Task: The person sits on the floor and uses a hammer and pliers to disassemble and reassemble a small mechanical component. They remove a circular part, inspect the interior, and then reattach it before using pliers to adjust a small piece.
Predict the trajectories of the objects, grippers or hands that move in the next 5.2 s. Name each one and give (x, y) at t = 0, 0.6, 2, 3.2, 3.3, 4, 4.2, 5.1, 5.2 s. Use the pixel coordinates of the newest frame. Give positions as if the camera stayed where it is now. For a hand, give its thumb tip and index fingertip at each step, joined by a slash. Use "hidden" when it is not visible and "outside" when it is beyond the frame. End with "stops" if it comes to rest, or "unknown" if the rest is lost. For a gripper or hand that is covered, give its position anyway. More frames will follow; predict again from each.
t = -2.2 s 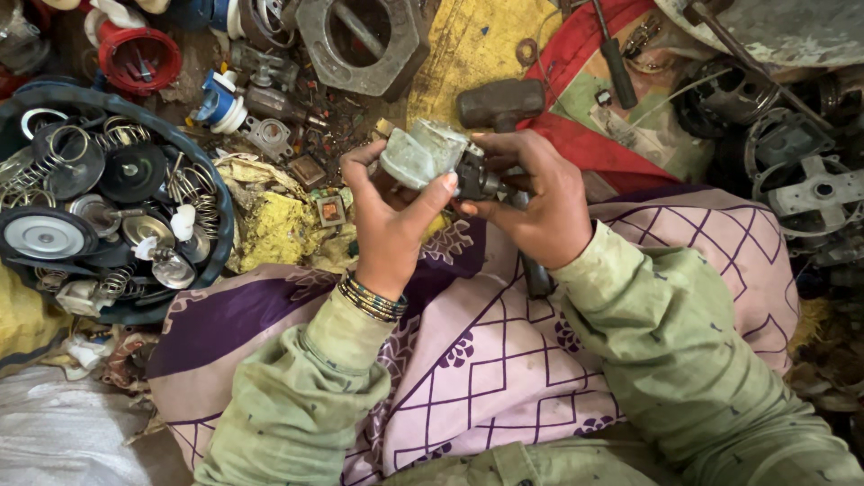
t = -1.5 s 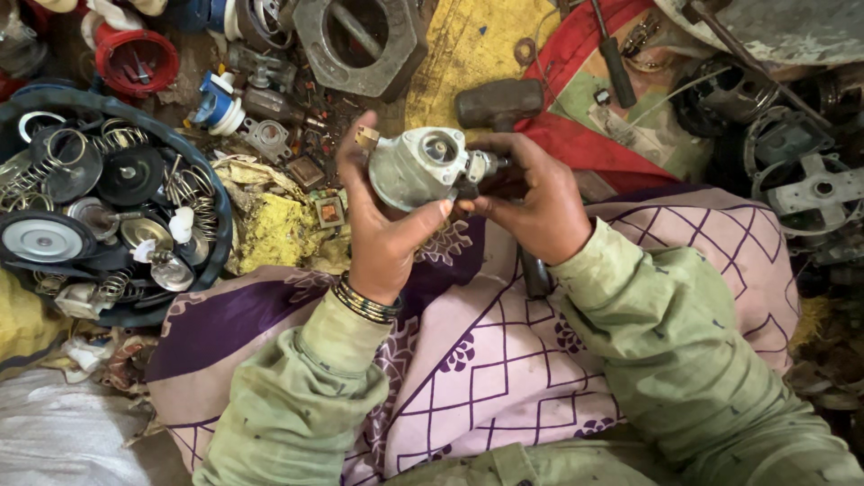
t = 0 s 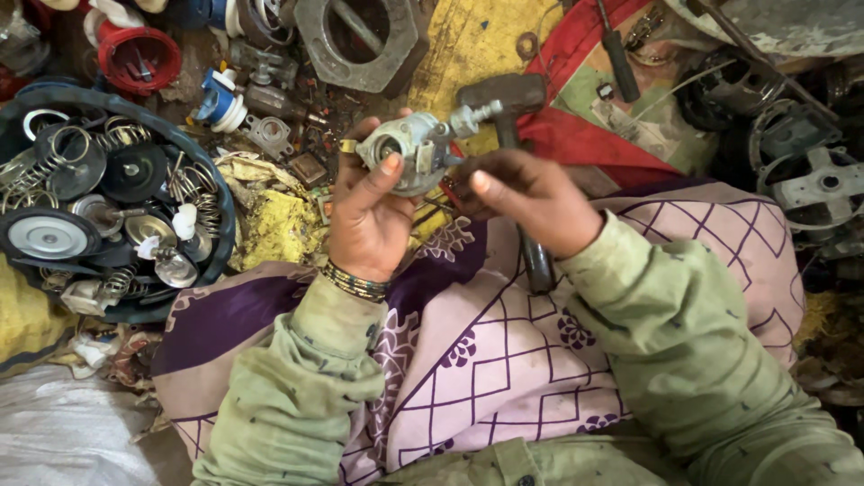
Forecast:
silver metal gas regulator: (412, 151) (435, 169) (450, 178) (443, 178) (439, 179) (439, 175) (446, 172) (415, 184) (413, 184)
left hand: (394, 163)/(374, 122) (445, 212)/(402, 143) (459, 230)/(427, 136) (390, 146)/(422, 140) (385, 146)/(417, 148) (393, 146)/(422, 156) (398, 147)/(427, 161) (351, 130)/(414, 138) (350, 132)/(414, 142)
right hand: (480, 180)/(463, 166) (491, 180)/(486, 209) (537, 171)/(516, 200) (505, 165)/(484, 203) (501, 167)/(483, 207) (490, 170)/(498, 207) (502, 158)/(498, 205) (455, 218)/(475, 179) (453, 220)/(467, 180)

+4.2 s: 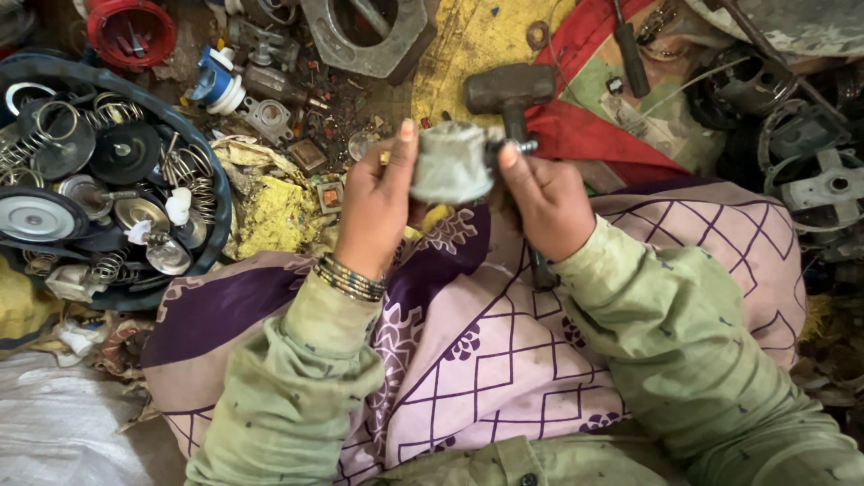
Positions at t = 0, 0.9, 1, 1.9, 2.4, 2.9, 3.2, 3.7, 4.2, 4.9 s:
silver metal gas regulator: (452, 163) (421, 174) (419, 175) (427, 174) (443, 184) (409, 194) (430, 216) (442, 230) (417, 193) (431, 204)
left hand: (405, 135)/(433, 152) (357, 117)/(421, 127) (356, 118)/(421, 131) (360, 119)/(418, 132) (373, 119)/(433, 140) (336, 112)/(402, 148) (383, 121)/(443, 173) (402, 140)/(458, 198) (343, 138)/(408, 150) (348, 146)/(424, 167)
right hand: (511, 150)/(504, 199) (461, 211)/(483, 171) (459, 212)/(474, 172) (477, 186)/(479, 170) (496, 191)/(481, 170) (491, 207)/(459, 192) (481, 265)/(461, 251) (464, 286)/(439, 257) (465, 214)/(466, 186) (485, 178)/(481, 198)

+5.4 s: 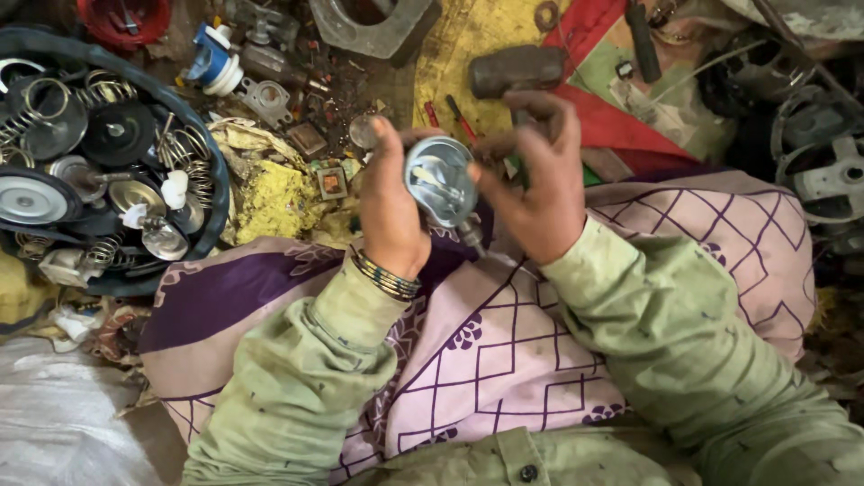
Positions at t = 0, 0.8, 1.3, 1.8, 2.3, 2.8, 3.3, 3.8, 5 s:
silver metal gas regulator: (443, 182) (453, 183) (440, 158) (466, 164) (464, 166) (466, 167) (499, 119) (542, 89) (520, 80)
red-handled pliers: (451, 121) (451, 121) (451, 121) (451, 121) (451, 121) (451, 121) (451, 121) (451, 121) (313, 182)
left hand: (370, 124)/(436, 138) (395, 123)/(448, 140) (363, 111)/(430, 106) (434, 117)/(431, 140) (443, 123)/(420, 157) (434, 118)/(423, 156) (449, 136)/(443, 144) (440, 175)/(452, 158) (309, 160)/(299, 179)
right hand: (472, 173)/(486, 145) (471, 187)/(472, 170) (452, 213)/(471, 139) (505, 154)/(472, 180) (507, 147)/(483, 184) (507, 145)/(486, 188) (544, 107)/(499, 152) (592, 79)/(536, 115) (594, 54)/(521, 120)

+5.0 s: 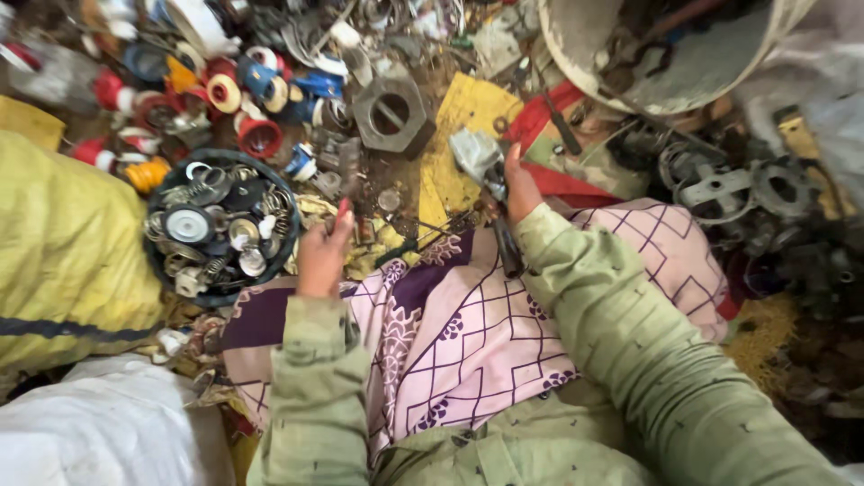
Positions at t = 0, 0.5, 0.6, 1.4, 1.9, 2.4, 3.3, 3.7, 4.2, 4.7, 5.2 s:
silver metal gas regulator: (477, 154) (465, 194) (459, 217) (419, 210) (377, 139) (385, 138) stops
dark metal hammer: (506, 240) (506, 240) (506, 240) (506, 240) (443, 159) (423, 149) (298, 138) outside (330, 119) outside (363, 72)
red-handled pliers: (347, 203) (399, 357) (411, 368) (382, 302) (348, 188) (358, 186) stops
left hand: (350, 218)/(343, 234) (396, 330)/(405, 285) (413, 343)/(422, 298) (421, 276)/(412, 283) (403, 175)/(400, 180) (418, 179)/(418, 190) (426, 186)/(427, 187) (428, 182)/(431, 183) (430, 188)/(431, 190) (437, 180)/(432, 192) (430, 184)/(426, 191)
right hand: (516, 135)/(483, 179) (484, 181)/(486, 166) (474, 209)/(479, 152) (480, 183)/(500, 186) (466, 200)/(497, 195) (486, 209)/(488, 198) (407, 187)/(432, 173) (423, 106)/(425, 108) (416, 169)/(447, 179) (483, 53)/(478, 36) (444, 132)/(455, 164)

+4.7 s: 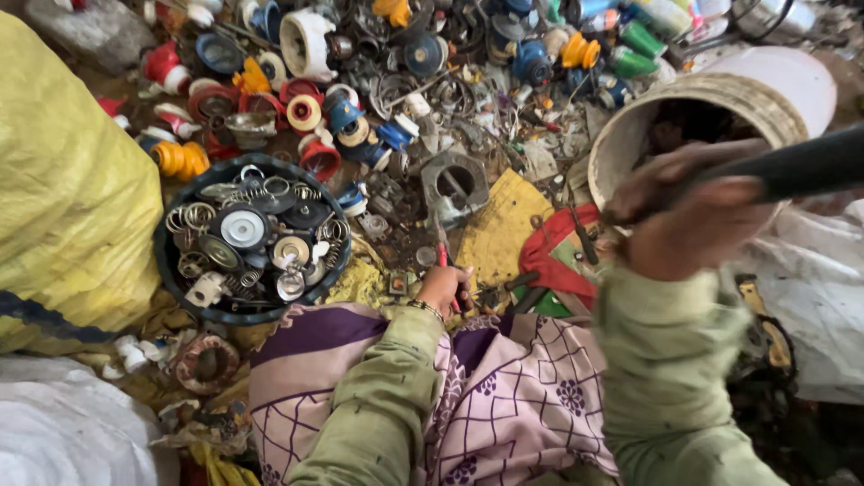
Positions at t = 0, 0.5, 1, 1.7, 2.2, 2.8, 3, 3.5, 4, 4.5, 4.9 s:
silver metal gas regulator: (447, 209) (441, 206) (441, 207) (432, 187) (511, 222) (538, 262) (539, 263) (545, 262) (546, 263) (555, 263) (543, 267)
dark metal hammer: (817, 165) (522, 169) (686, 74) (512, 259) (487, 271) stops
red-handled pliers: (444, 252) (437, 250) (435, 251) (418, 245) (458, 281) (474, 303) (477, 301) (482, 300) (484, 299) (481, 306) (478, 306)
left hand: (478, 262)/(470, 271) (469, 263)/(464, 269) (470, 263)/(462, 270) (451, 257)/(437, 266) (472, 334)/(475, 311) (477, 353)/(481, 341) (481, 351)/(487, 341) (484, 346)/(492, 341) (481, 338)/(487, 345) (485, 349)/(487, 338) (491, 347)/(494, 331)
right hand: (671, 203)/(662, 188) (523, 228)/(518, 256) (579, 182)/(569, 195) (497, 316)/(519, 332) (531, 283)/(523, 282) (617, 278)/(562, 265) (609, 281)/(558, 272) (612, 282)/(562, 273) (610, 280)/(562, 271) (594, 291)/(593, 280) (591, 305)/(573, 271)

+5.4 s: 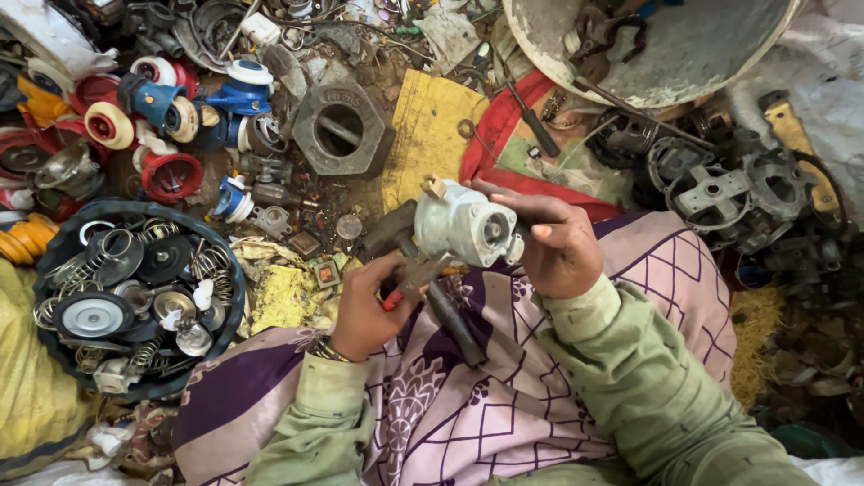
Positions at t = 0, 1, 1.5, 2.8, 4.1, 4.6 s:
silver metal gas regulator: (463, 225) (511, 267) (514, 271) (507, 271) (481, 226) (474, 220)
red-handled pliers: (409, 282) (423, 301) (423, 302) (419, 304) (419, 287) (418, 273)
left hand: (417, 286)/(409, 266) (421, 294)/(393, 266) (421, 293)/(395, 264) (417, 298)/(386, 265) (428, 313)/(429, 288) (439, 325)/(426, 285)
right hand: (546, 234)/(497, 199) (526, 190)/(474, 194) (526, 190)/(468, 194) (505, 188)/(449, 207) (515, 181)/(465, 188) (513, 185)/(468, 184)

